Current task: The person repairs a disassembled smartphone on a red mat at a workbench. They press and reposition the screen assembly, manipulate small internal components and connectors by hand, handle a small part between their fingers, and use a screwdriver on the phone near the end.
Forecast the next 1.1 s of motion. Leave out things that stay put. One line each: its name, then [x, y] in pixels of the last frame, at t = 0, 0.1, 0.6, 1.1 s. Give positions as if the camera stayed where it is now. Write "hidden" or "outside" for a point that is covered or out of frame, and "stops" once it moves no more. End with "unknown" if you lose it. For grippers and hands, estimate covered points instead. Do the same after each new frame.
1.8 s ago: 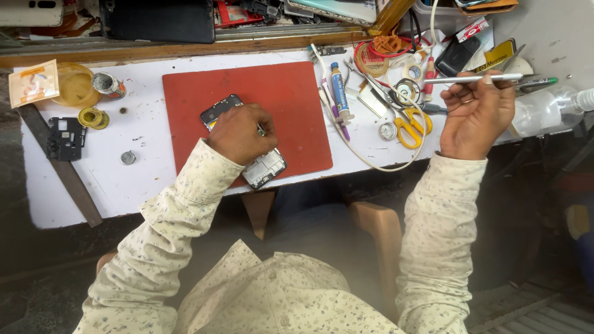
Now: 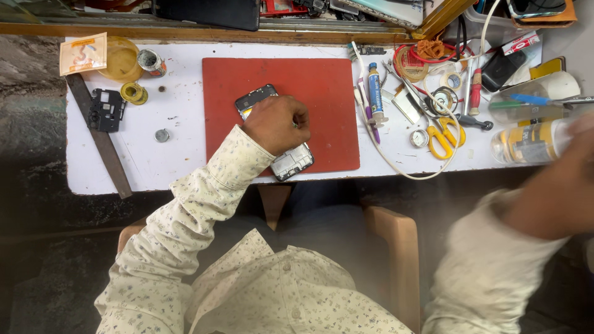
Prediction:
metal tweezers: hidden [446, 149] [378, 168] [342, 181]

